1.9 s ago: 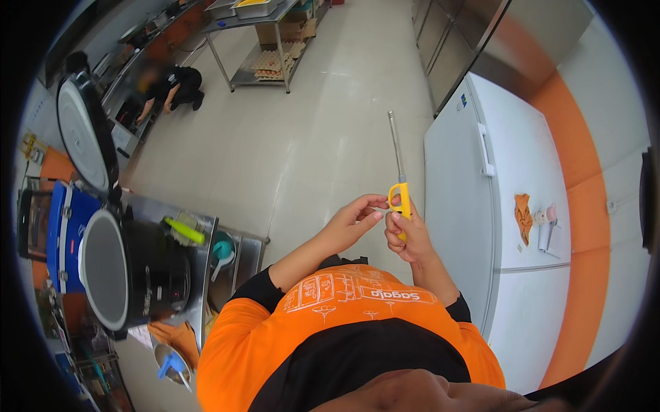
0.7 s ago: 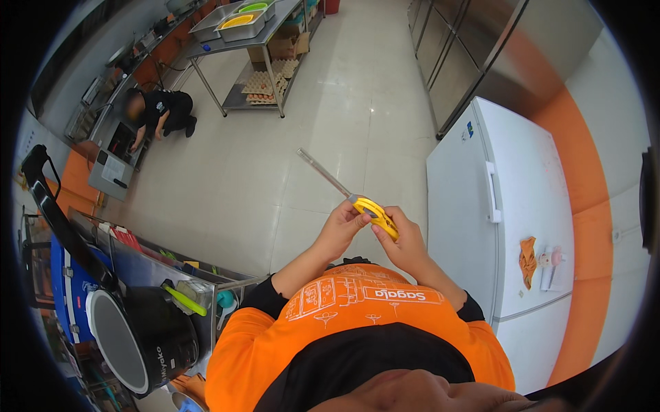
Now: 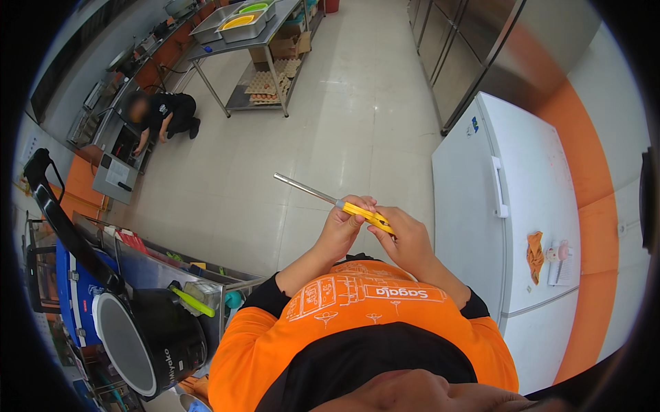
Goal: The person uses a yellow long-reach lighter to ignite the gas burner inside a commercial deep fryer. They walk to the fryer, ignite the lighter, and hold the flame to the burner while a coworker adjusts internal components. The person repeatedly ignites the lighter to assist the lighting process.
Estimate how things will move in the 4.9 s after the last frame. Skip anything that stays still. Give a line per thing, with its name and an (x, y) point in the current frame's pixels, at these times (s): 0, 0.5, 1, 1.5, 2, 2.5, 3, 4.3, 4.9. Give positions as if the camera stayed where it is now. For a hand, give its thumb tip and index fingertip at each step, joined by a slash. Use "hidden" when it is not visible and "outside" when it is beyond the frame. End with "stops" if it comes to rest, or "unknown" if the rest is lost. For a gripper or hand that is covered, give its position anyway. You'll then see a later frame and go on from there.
yellow long-reach lighter: (349, 207) (345, 210) (343, 194) (367, 196) (332, 178) (302, 125) (254, 93) (150, 101) (123, 119)
left hand: (360, 216)/(364, 210) (358, 220)/(362, 213) (361, 206)/(366, 198) (367, 218)/(363, 193) (329, 210)/(331, 205) (292, 147)/(313, 154) (260, 103)/(273, 105) (158, 102)/(158, 103) (134, 117)/(130, 119)
right hand: (374, 229)/(378, 213) (374, 230)/(380, 215) (375, 218)/(377, 209) (366, 213)/(366, 210) (335, 192)/(332, 187) (310, 142)/(314, 146) (264, 98)/(270, 97) (152, 96)/(151, 93) (126, 115)/(124, 114)

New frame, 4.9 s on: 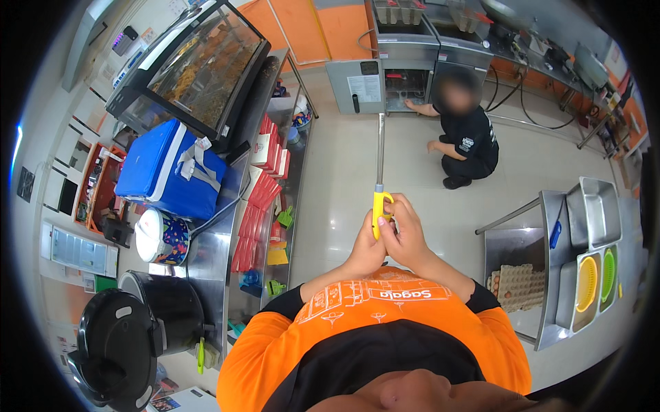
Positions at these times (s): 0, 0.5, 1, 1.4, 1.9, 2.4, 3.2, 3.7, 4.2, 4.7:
yellow long-reach lighter: (379, 198) (353, 170) (365, 184) (380, 194) (383, 203) (380, 180) (385, 180) (373, 188) (364, 199) (373, 194)
left hand: (391, 224)/(389, 205) (364, 202)/(371, 202) (345, 202)/(377, 222) (358, 207)/(365, 244) (360, 212)/(370, 247) (368, 211)/(380, 227) (376, 221)/(382, 206) (383, 218)/(378, 197) (387, 223)/(388, 205) (386, 218)/(389, 206)
right hand: (381, 219)/(384, 207) (360, 203)/(364, 185) (371, 198)/(368, 186) (383, 203)/(367, 199) (381, 210)/(375, 208) (366, 200)/(367, 184) (372, 200)/(372, 192) (364, 208)/(365, 198) (363, 220)/(363, 207) (364, 217)/(367, 207)

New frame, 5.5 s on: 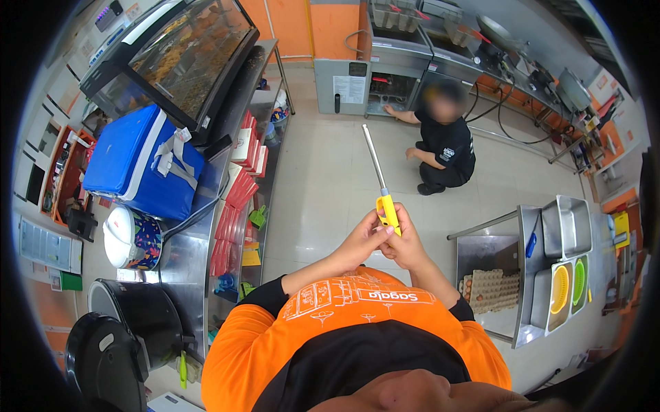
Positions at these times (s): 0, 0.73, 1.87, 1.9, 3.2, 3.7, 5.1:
yellow long-reach lighter: (387, 201) (377, 206) (390, 212) (391, 211) (368, 168) (362, 132) (374, 132)
left hand: (389, 226)/(392, 212) (377, 219)/(380, 215) (408, 255)/(398, 222) (408, 256)/(398, 223) (357, 180)/(355, 190) (363, 132)/(364, 143) (371, 133)/(372, 138)
right hand: (380, 228)/(380, 212) (377, 238)/(378, 210) (384, 233)/(386, 221) (384, 233)/(386, 221) (367, 176)/(371, 173) (362, 138)/(365, 143) (371, 137)/(374, 135)

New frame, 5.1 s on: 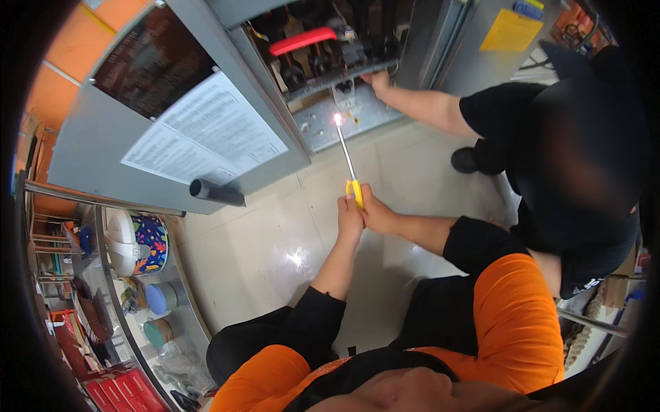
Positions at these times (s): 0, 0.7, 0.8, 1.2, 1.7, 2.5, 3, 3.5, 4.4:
yellow long-reach lighter: (355, 185) (353, 181) (354, 180) (346, 184) (348, 194) (350, 203) (353, 210) (350, 210) (351, 199)
left hand: (347, 194)/(354, 198) (353, 194)/(358, 198) (353, 193)/(357, 197) (349, 194)/(350, 201) (353, 203)/(352, 210) (354, 214)/(350, 219) (356, 222)/(353, 225) (355, 222)/(352, 225) (355, 211)/(352, 214)
right hand: (353, 207)/(357, 194) (354, 201)/(359, 192) (354, 201)/(359, 193) (357, 203)/(356, 197) (379, 133)/(379, 134) (369, 86)/(367, 78) (365, 63)/(363, 62) stops

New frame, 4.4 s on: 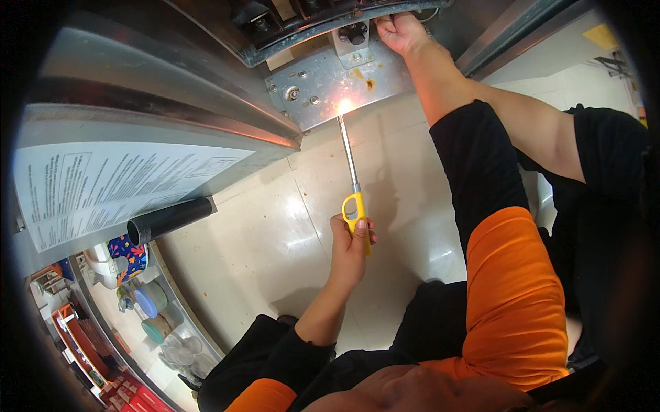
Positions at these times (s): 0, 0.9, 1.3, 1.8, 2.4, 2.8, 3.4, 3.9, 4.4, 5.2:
yellow long-reach lighter: (358, 198) (385, 58) outside (304, 31) (302, 114) (305, 124) (266, 75) outside outside outside
left hand: (362, 219)/(358, 218) (392, 142)/(360, 128) (382, 18)/(335, 33) (350, 53)/(310, 70) (332, 86)/(293, 89) (332, 89)/(299, 93) (340, 75)/(303, 86) (335, 62)/(304, 72) (323, 53)/(279, 68) (324, 57)/(273, 76)
right hand: (390, 2)/outside (383, 3)/(384, 2) (380, 2)/(382, 0) outside (388, 7)/(378, 7) (384, 8)/(373, 8) (383, 8)/(373, 11) (387, 1)/outside (385, 5)/(388, 3) (394, 4)/outside

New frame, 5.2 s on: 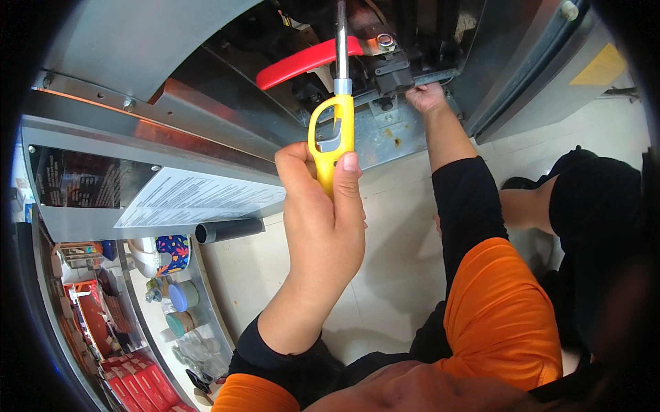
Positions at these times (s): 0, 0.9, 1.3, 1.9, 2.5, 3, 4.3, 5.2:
yellow long-reach lighter: (341, 105) (331, 118) (333, 126) (334, 129) (345, 99) (343, 59) (336, 66) (341, 67)
left hand: (351, 154)/(325, 156) (339, 170)/(313, 168) (342, 179)/(317, 175) (339, 185)/(321, 178) (353, 155)/(325, 156) (354, 107)/(321, 116) (347, 116)/(311, 125) (353, 122)/(316, 125)
right hand: (422, 66)/(421, 62) (414, 63)/(412, 60) (409, 65)/(407, 63) (412, 66)/(411, 66) (405, 78)/(404, 60) (409, 82)/(406, 68) (408, 79)/(409, 68) (421, 85)/(414, 77)

